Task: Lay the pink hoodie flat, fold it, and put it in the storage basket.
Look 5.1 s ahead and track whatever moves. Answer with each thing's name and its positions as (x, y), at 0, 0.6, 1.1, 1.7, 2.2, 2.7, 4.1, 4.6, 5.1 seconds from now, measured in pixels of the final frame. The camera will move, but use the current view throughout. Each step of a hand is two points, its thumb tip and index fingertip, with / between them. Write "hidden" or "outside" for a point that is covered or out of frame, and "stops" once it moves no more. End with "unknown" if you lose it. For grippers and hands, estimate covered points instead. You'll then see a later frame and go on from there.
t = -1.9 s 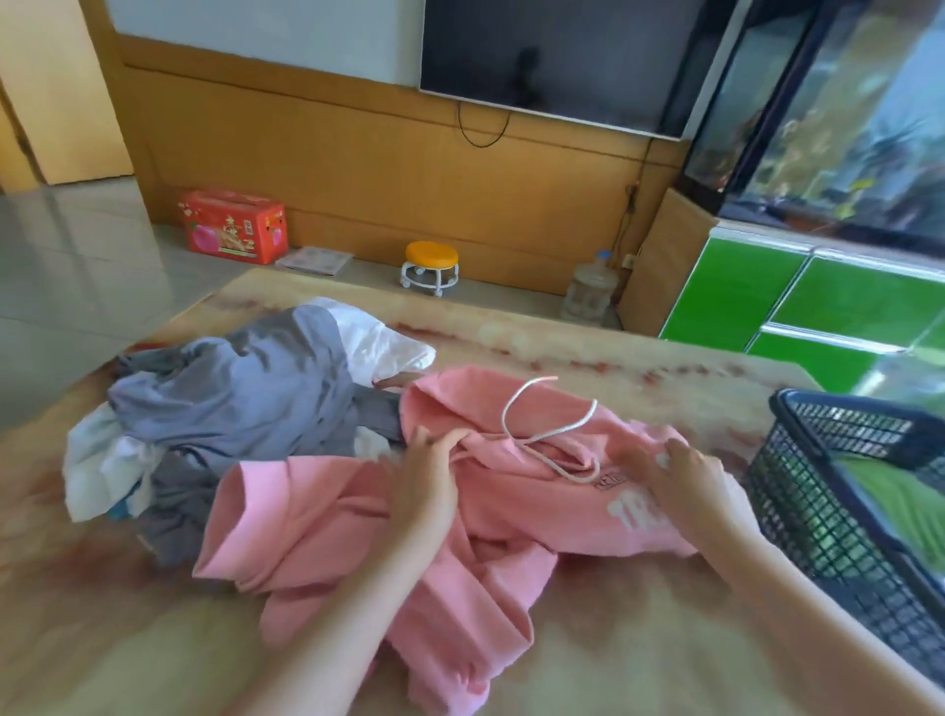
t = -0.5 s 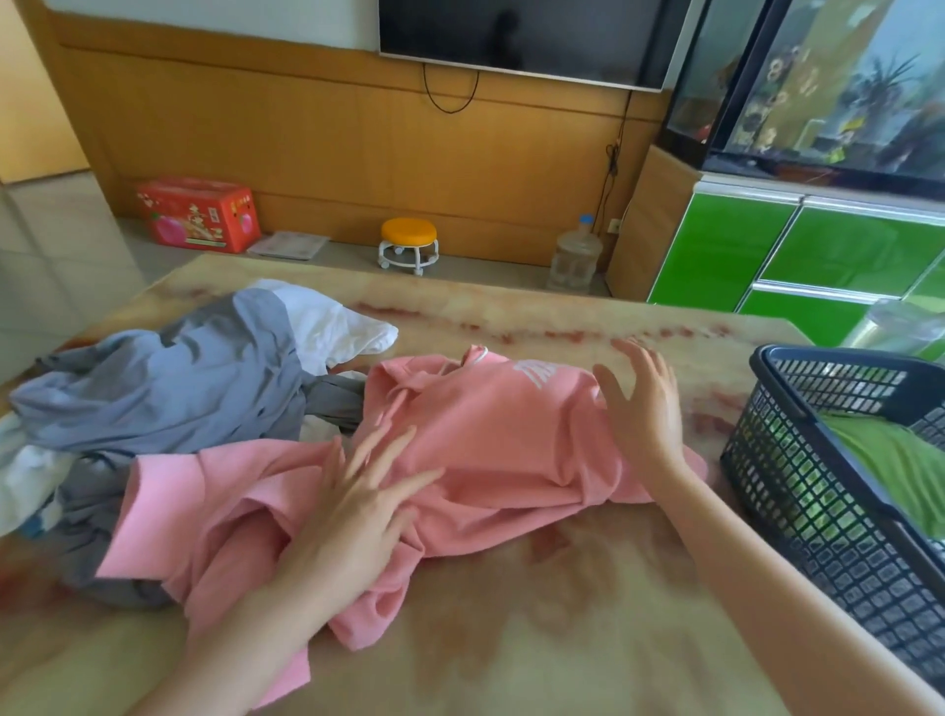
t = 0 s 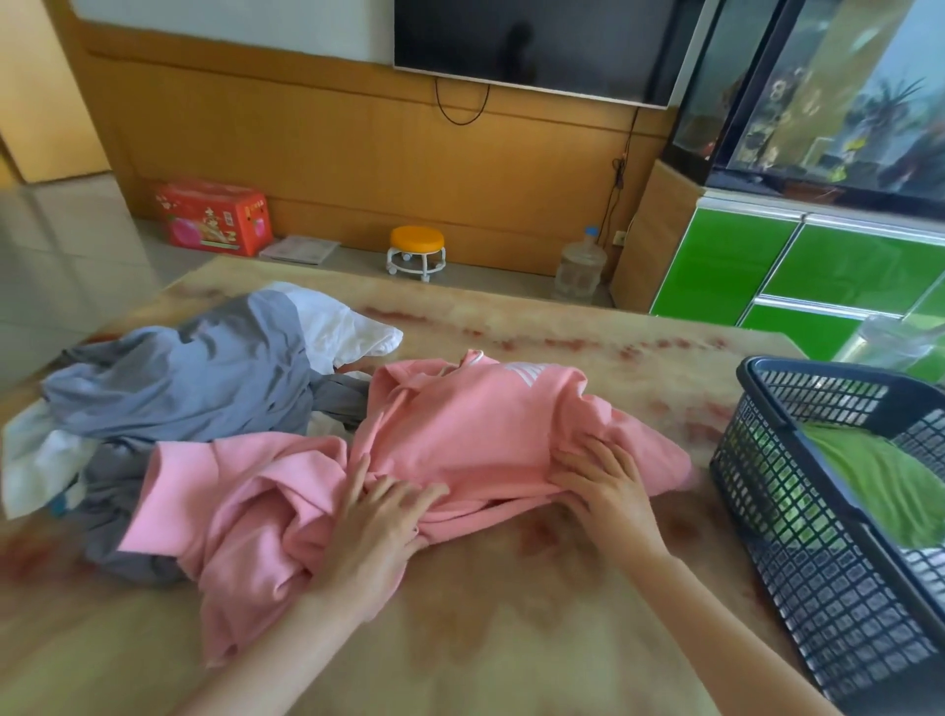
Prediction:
pink hoodie: (443, 465) (469, 557) (463, 579) (445, 593) (439, 691) (448, 687) (481, 591) (482, 589) (482, 582)
left hand: (432, 553)/(446, 506) (416, 589)/(419, 578) outside/(461, 670) (400, 685)/(407, 619) outside (412, 530)/(416, 488) (589, 454)/(583, 431) (569, 493)/(583, 467) (583, 475)/(585, 453)
right hand: (555, 489)/(552, 482) (563, 607)/(543, 567) outside/(582, 641) (599, 647)/(606, 671) outside (630, 533)/(628, 519) (636, 500)/(608, 444) (618, 398)/(627, 433) (613, 401)/(622, 422)

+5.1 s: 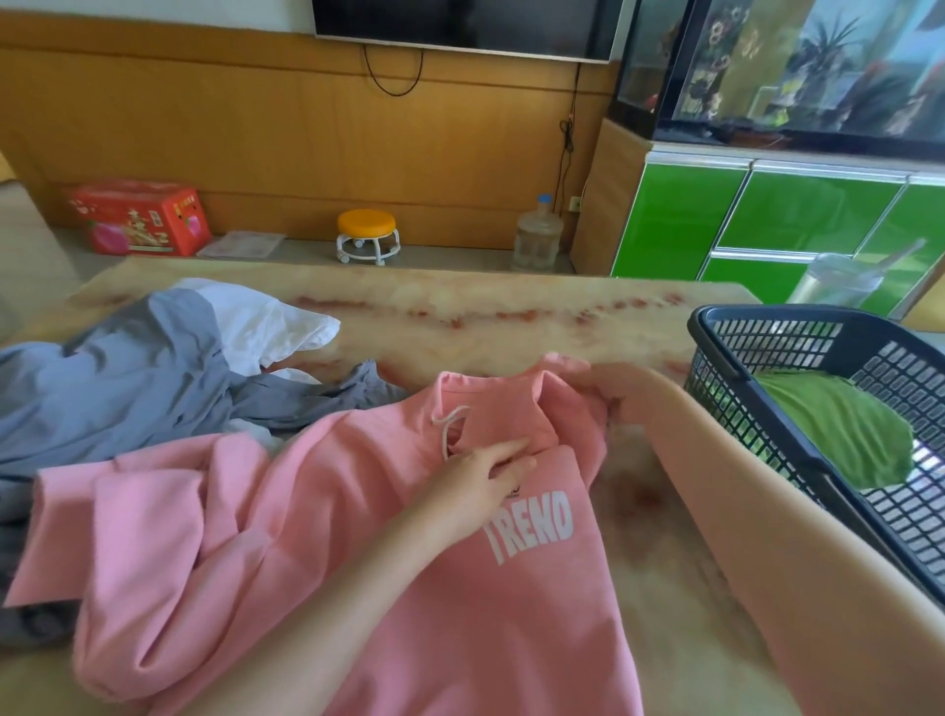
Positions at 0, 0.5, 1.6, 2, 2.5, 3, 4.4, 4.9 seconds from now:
pink hoodie: (436, 583) (434, 569) (412, 590) (369, 571) (384, 586) (371, 618) (374, 578) (372, 559)
left hand: (532, 455)/(535, 429) (505, 470)/(489, 429) (479, 433)/(464, 415) (335, 426)/(347, 409) (398, 480)/(387, 435) (399, 605)/(373, 546) (406, 533)/(362, 513) (357, 485)/(336, 472)
right hand: (565, 370)/(575, 392) (541, 327)/(562, 317) (518, 497)/(501, 471) (436, 510)/(434, 460) (454, 493)/(452, 481) (493, 452)/(492, 441) (449, 488)/(426, 456) (488, 380)/(484, 380)

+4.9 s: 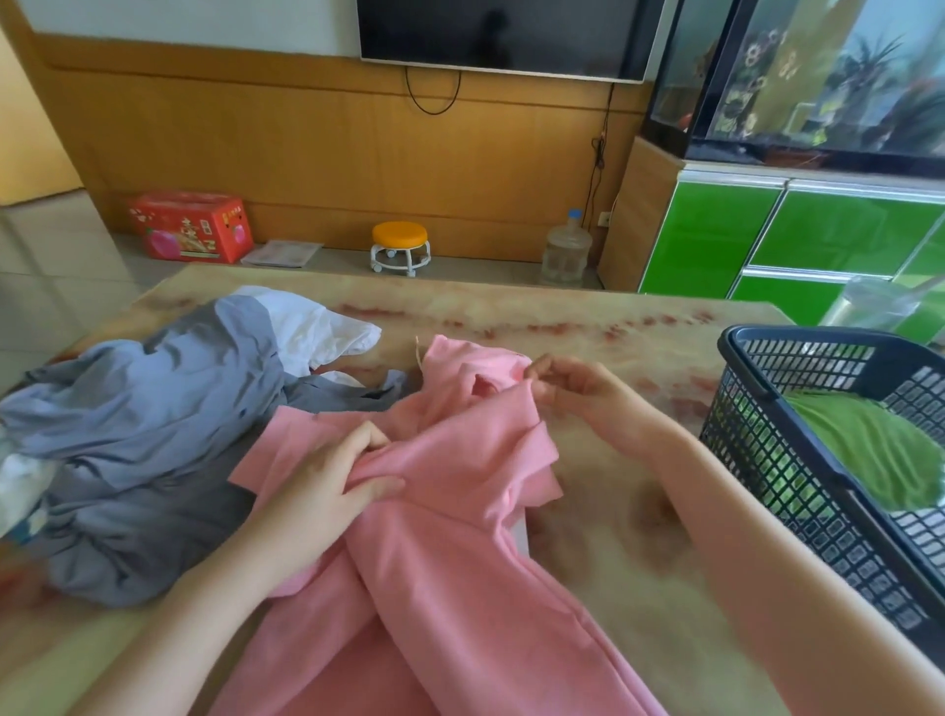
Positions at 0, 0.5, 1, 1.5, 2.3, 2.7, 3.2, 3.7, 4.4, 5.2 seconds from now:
pink hoodie: (421, 546) (428, 545) (446, 573) (493, 576) (452, 584) (465, 568) (482, 572) (430, 558) (449, 553) (444, 537)
left hand: (410, 478)/(391, 465) (395, 458)/(369, 453) (402, 469)/(385, 474) (523, 470)/(516, 451) (387, 434)/(402, 413) (409, 482)/(396, 449) (418, 468)/(417, 445) (285, 432)/(279, 426) (379, 419)/(365, 417) (424, 367)/(416, 371)
right hand: (528, 389)/(524, 388) (519, 355)/(525, 383) (626, 473)/(623, 463) (699, 408)/(694, 393) (394, 483)/(418, 450) (618, 441)/(618, 440) (542, 448)/(543, 420) (566, 435)/(562, 418) (566, 416)/(558, 401) (471, 360)/(515, 369)

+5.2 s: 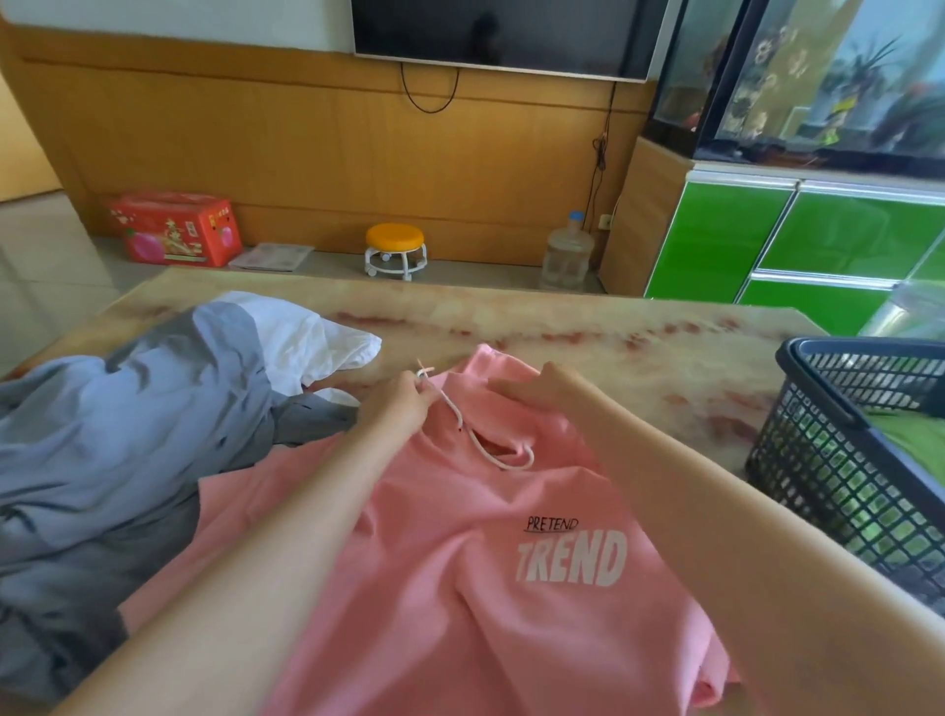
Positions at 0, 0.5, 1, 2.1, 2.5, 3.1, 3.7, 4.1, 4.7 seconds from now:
pink hoodie: (458, 583) (470, 560) (461, 547) (479, 570) (447, 625) (448, 620) (454, 605) (473, 591) (502, 563)
left hand: (433, 385)/(423, 389) (420, 358)/(431, 352) (430, 367)/(410, 329) (461, 433)/(452, 399) (614, 670)/(573, 540) (618, 612)/(573, 526) (692, 607)/(678, 596) (616, 537)/(633, 515) (572, 370)/(574, 365)
right hand: (486, 376)/(533, 384) (546, 330)/(534, 326) (541, 347)/(545, 354) (676, 456)/(681, 503) (677, 565)/(718, 577) (733, 492)/(725, 478) (704, 456)/(691, 452) (682, 423)/(667, 418) (626, 386)/(632, 385)

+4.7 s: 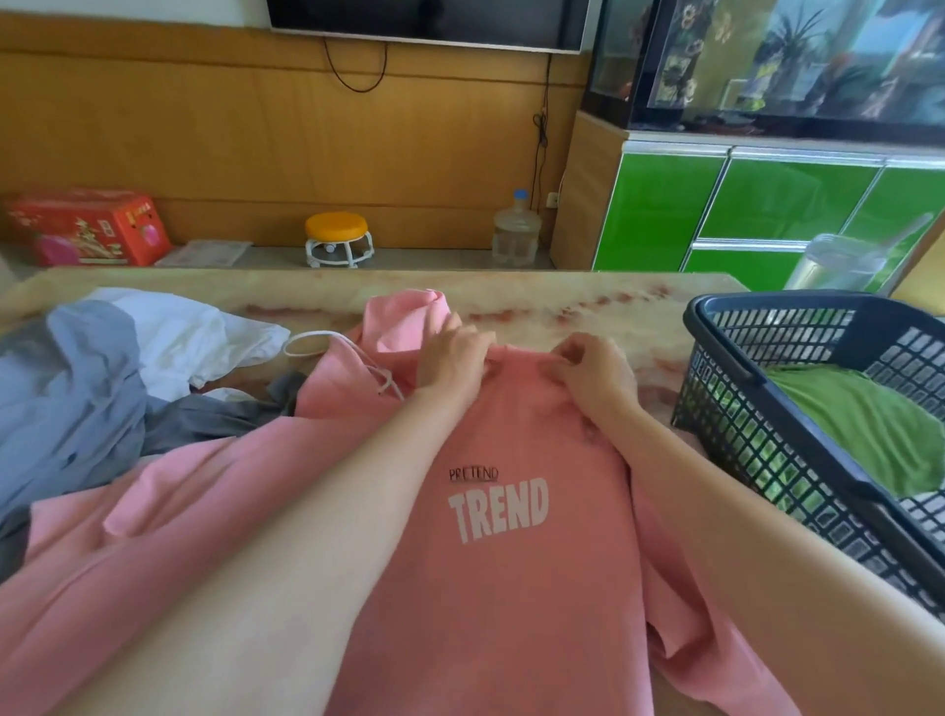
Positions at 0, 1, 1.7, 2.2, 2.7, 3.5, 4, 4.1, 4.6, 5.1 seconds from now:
pink hoodie: (421, 561) (347, 673) outside outside outside outside (378, 645) (381, 625) (372, 629) (344, 713)
left hand: (488, 348)/(491, 343) (509, 612)/(533, 581) outside outside outside outside/(402, 703) (531, 658)/(508, 550) (539, 659)/(508, 552) (526, 649)/(477, 540) outside/(553, 709)
right hand: (545, 360)/(550, 359) outside/(663, 701) outside outside outside (692, 699)/(688, 676) (618, 440)/(607, 424) (650, 413)/(635, 395) (555, 544)/(550, 502) outside

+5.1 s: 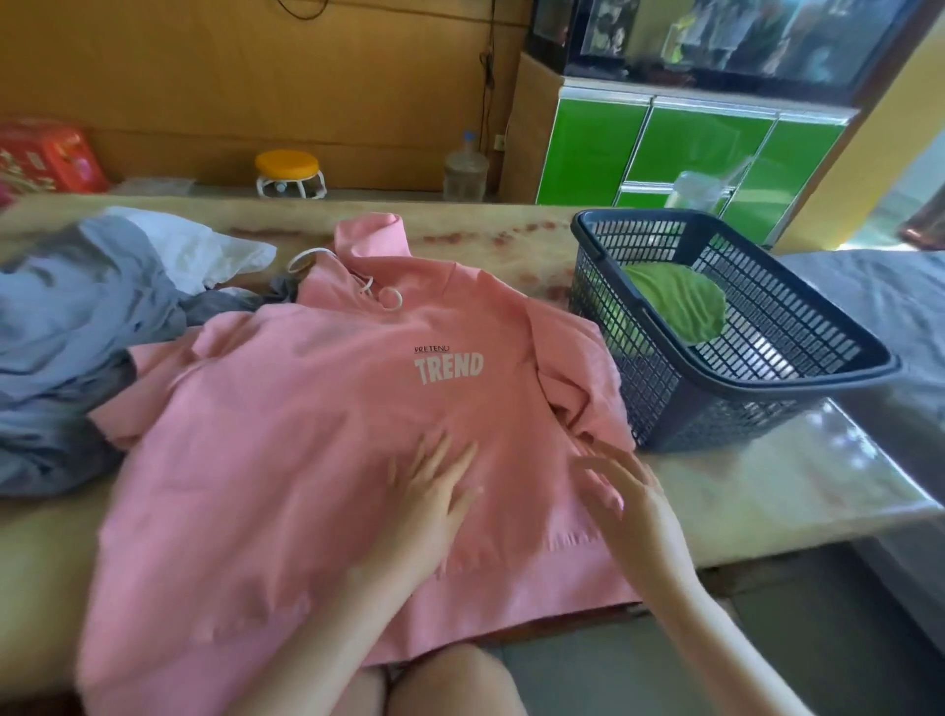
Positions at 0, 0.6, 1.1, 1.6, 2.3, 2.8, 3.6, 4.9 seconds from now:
pink hoodie: (362, 435) (367, 466) (373, 468) (379, 469) (363, 487) (348, 519) (346, 509) (344, 521)
left hand: (481, 481)/(478, 430) (581, 653)/(530, 508) (521, 631)/(517, 520) (299, 583)/(314, 541) (134, 639)/(129, 640) (63, 669)/(55, 709) (128, 692)/(97, 611) outside/(31, 598)
right hand: (584, 490)/(575, 462) (646, 563)/(652, 529) (658, 579)/(644, 554) (448, 562)/(451, 521) (387, 661)/(341, 568) (394, 657)/(384, 641) (404, 610)/(374, 604) (411, 648)/(406, 656)

